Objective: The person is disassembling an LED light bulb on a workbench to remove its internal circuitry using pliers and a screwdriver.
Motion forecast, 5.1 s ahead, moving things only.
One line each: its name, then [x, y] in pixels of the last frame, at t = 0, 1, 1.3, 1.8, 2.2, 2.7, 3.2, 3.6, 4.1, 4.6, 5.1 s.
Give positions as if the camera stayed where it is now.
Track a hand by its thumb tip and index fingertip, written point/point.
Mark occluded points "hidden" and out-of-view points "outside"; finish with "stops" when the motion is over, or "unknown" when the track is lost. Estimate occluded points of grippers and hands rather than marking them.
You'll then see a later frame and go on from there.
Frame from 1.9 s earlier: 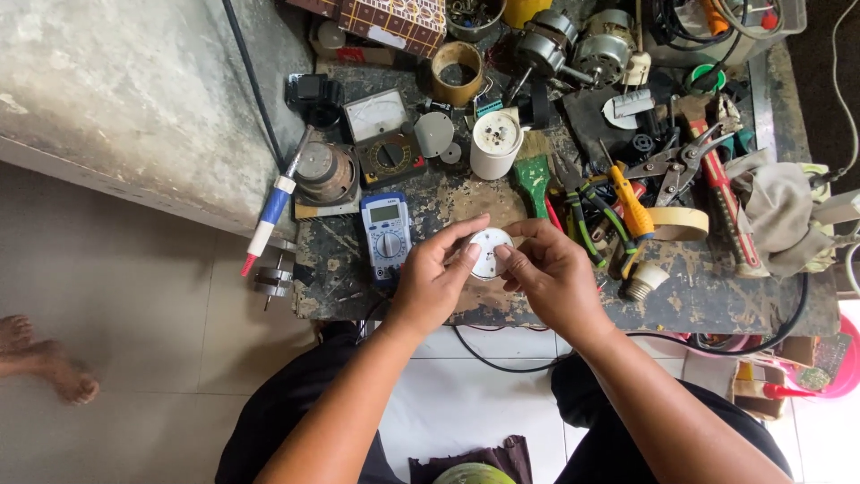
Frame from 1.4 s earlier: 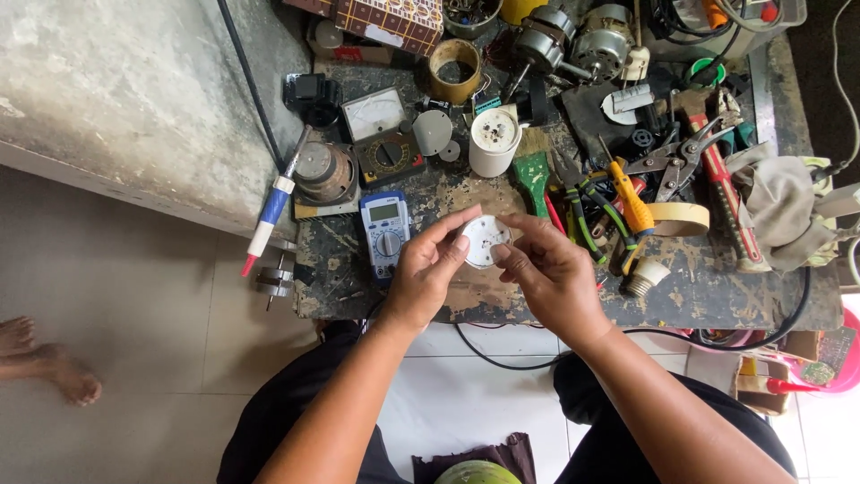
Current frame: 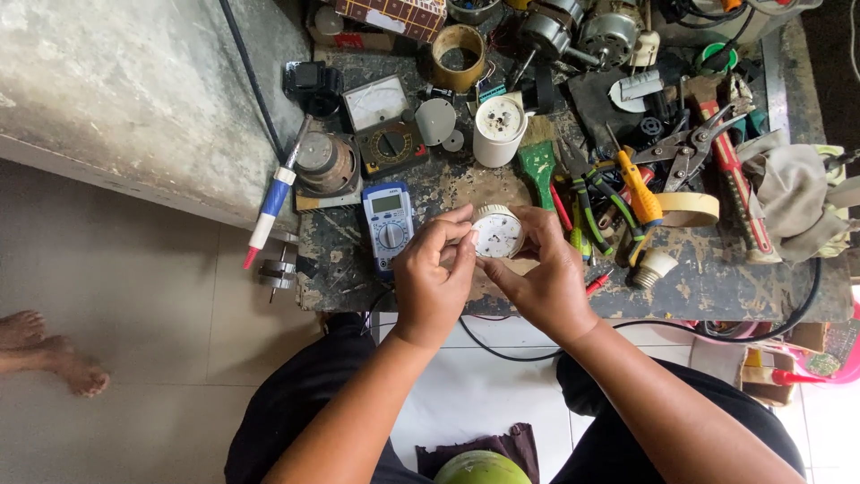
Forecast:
round white LED bulb housing with circuit plate: [496, 233] [501, 232] [498, 234] [495, 240] [493, 240] [490, 239] [492, 245] [492, 247] [495, 251] [497, 249] [504, 248]
left hand: [471, 234]/[471, 229] [478, 232]/[471, 235] [480, 230]/[472, 232] [472, 237]/[467, 237] [473, 233]/[466, 237] [468, 233]/[462, 237] [464, 242]/[461, 243] [473, 242]/[470, 203] [479, 241]/[497, 213] [481, 231]/[496, 207] [492, 235]/[503, 203]
right hand: [483, 261]/[518, 211] [484, 259]/[523, 218] [484, 261]/[519, 220] [479, 268]/[510, 216] [477, 267]/[505, 209] [477, 268]/[503, 214] [478, 273]/[502, 218] [473, 277]/[496, 218] [508, 235]/[501, 221] [513, 236]/[502, 212] [530, 229]/[511, 216]

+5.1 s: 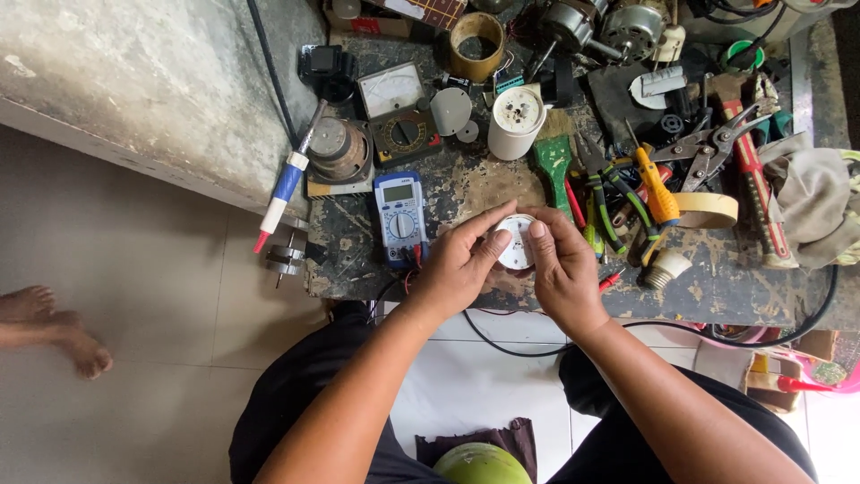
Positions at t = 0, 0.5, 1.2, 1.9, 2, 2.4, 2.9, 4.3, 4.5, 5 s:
round white LED bulb housing with circuit plate: [517, 242] [509, 232] [507, 233] [507, 229] [509, 229] [508, 225] [506, 227] [498, 236] stops
left hand: [506, 228]/[518, 196] [484, 218]/[498, 194] [496, 228]/[505, 191] [504, 233]/[501, 193] [503, 231]/[500, 193] [511, 251]/[495, 192] [513, 250]/[505, 193] [483, 219]/[475, 218] stops
right hand: [544, 223]/[525, 210] [505, 252]/[518, 197] [524, 234]/[519, 195] [530, 233]/[527, 202] [533, 232]/[531, 205] [533, 230]/[529, 196] [529, 231]/[521, 198] [489, 265]/[515, 212] stops

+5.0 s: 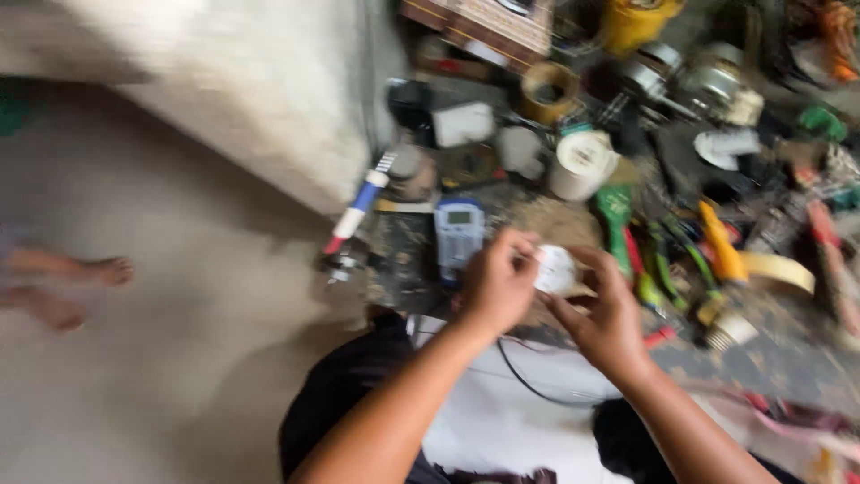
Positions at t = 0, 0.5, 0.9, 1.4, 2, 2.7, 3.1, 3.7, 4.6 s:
left hand: [535, 254]/[527, 252] [535, 252]/[525, 256] [540, 252]/[528, 255] [534, 243]/[529, 240] [537, 249]/[527, 251] [533, 252]/[527, 256] [539, 253]/[531, 254] [538, 255]/[533, 242] [536, 256]/[545, 240]
right hand: [542, 299]/[572, 254] [541, 290]/[571, 244] [542, 296]/[567, 241] [542, 291]/[563, 239] [539, 296]/[570, 245] [541, 293]/[571, 246] [544, 295]/[573, 244] [586, 264]/[575, 237] [581, 268]/[573, 246]

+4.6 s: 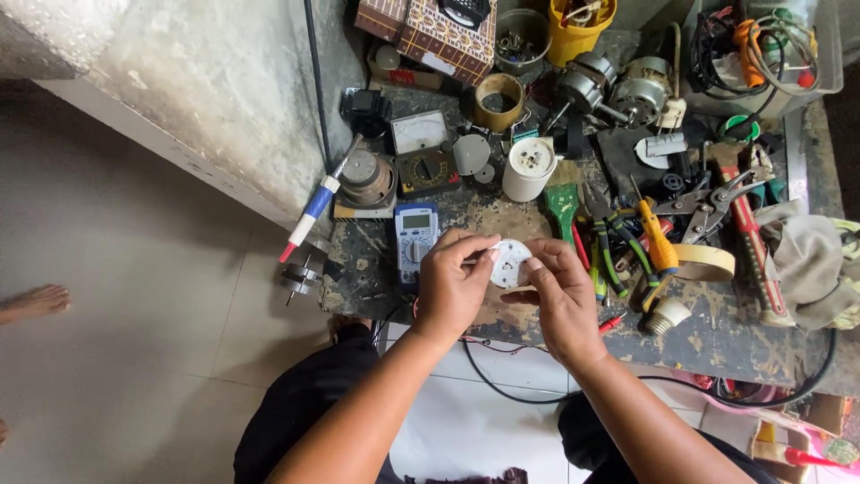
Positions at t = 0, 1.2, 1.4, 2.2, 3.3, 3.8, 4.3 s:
round white LED bulb housing with circuit plate: [509, 263] [517, 264] [516, 264] [513, 267] [534, 274] [548, 281] [539, 280]
white CFL bulb base: [532, 157] [532, 157] [532, 157] [532, 157] [532, 160] [495, 93] [463, 145]
left hand: [490, 254]/[497, 238] [506, 264]/[504, 240] [502, 262]/[502, 238] [501, 266]/[500, 243] [529, 184]/[532, 141] [501, 110]/[476, 67] [472, 136]/[443, 122]
right hand: [533, 263]/[525, 244] [539, 261]/[535, 248] [532, 258]/[526, 243] [526, 259]/[520, 245] [531, 270]/[533, 255] [547, 278]/[543, 266] [537, 277]/[538, 262]

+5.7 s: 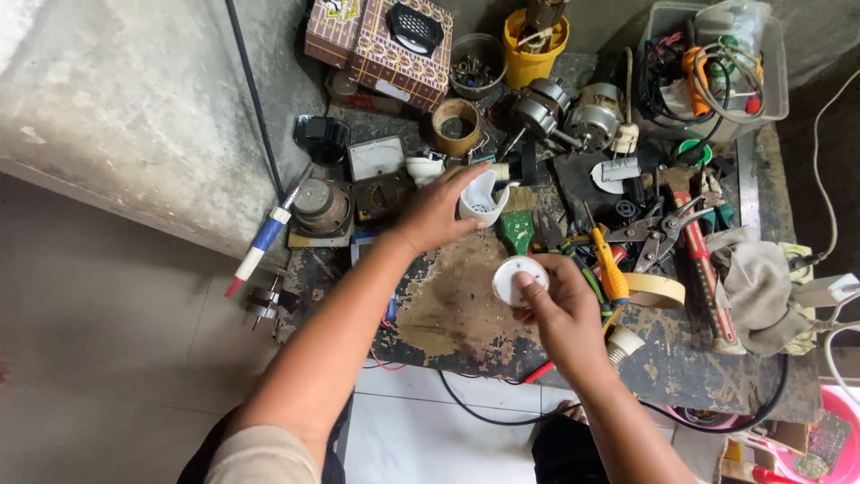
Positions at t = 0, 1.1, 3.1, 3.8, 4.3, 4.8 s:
round white LED bulb housing with circuit plate: [520, 281] [513, 276] [466, 292] stops
white notched plastic cup: [481, 200] [458, 293] [460, 310] stops
orange-yellow handled screwdriver: [607, 263] [607, 263] [607, 263] [607, 263] [604, 239] [602, 244]
left hand: [480, 223]/[490, 163] [459, 318]/[450, 259] unknown
right hand: [521, 277]/[526, 259] [518, 263]/[518, 254] [497, 265]/[494, 265] [664, 245]/[660, 241] [604, 253]/[618, 251] [610, 264]/[616, 243]

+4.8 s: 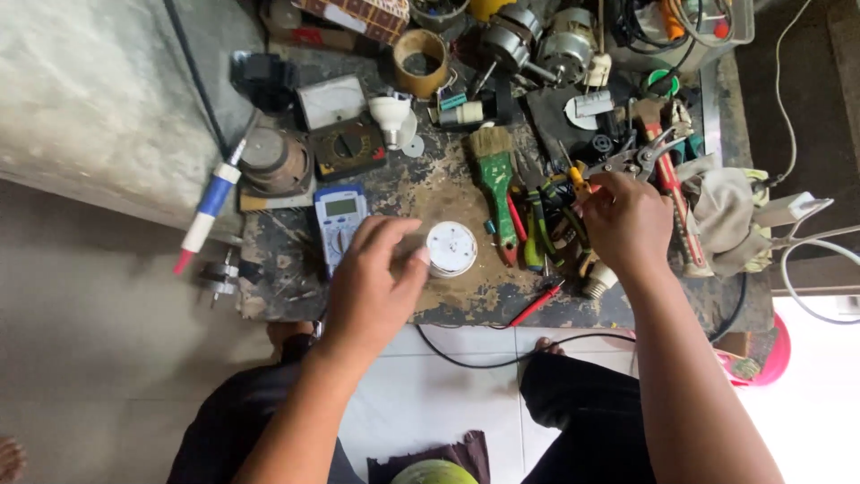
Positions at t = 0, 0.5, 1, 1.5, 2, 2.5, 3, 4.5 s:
orange-yellow handled screwdriver: [580, 184] [574, 184] [555, 198] [578, 179] [579, 196] stops
lime green handled screwdriver: [533, 250] [533, 250] [533, 250] [533, 250] [533, 250] [539, 237] [588, 233] [606, 215]
left hand: [425, 252]/[423, 222] [471, 264]/[448, 219] [469, 264]/[449, 223] [467, 269]/[448, 229] [464, 270]/[448, 228] [461, 273]/[444, 232] [458, 271]/[438, 231] [463, 243]/[462, 216]
right hand: [588, 204]/[594, 182] [575, 206]/[584, 183] [554, 224]/[557, 207] [576, 212]/[581, 199] [519, 270]/[528, 259] [525, 263]/[524, 254] [617, 235]/[606, 228] [527, 214]/[529, 213]

